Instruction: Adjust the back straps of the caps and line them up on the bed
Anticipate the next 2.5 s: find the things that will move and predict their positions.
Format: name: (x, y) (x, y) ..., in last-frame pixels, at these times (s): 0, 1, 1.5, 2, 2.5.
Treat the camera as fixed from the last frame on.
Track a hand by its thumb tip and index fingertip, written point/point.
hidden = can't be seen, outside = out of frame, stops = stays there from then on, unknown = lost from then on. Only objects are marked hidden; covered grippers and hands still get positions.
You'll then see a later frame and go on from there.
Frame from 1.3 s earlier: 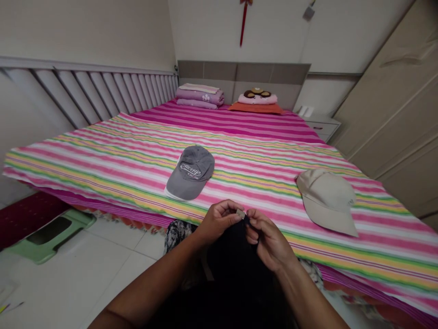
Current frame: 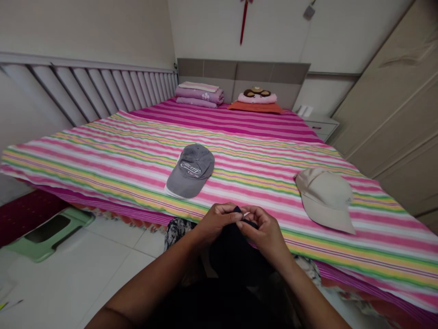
black cap: (237, 252) (246, 252) (251, 251) (249, 254) (250, 258)
left hand: (241, 216)/(244, 215) (248, 205)/(259, 204) (242, 197)/(246, 189) (254, 207)/(247, 211) (254, 212)/(245, 210)
right hand: (238, 221)/(241, 211) (247, 215)/(251, 216) (257, 209)/(266, 210) (258, 206)/(265, 209) (270, 210)/(263, 222)

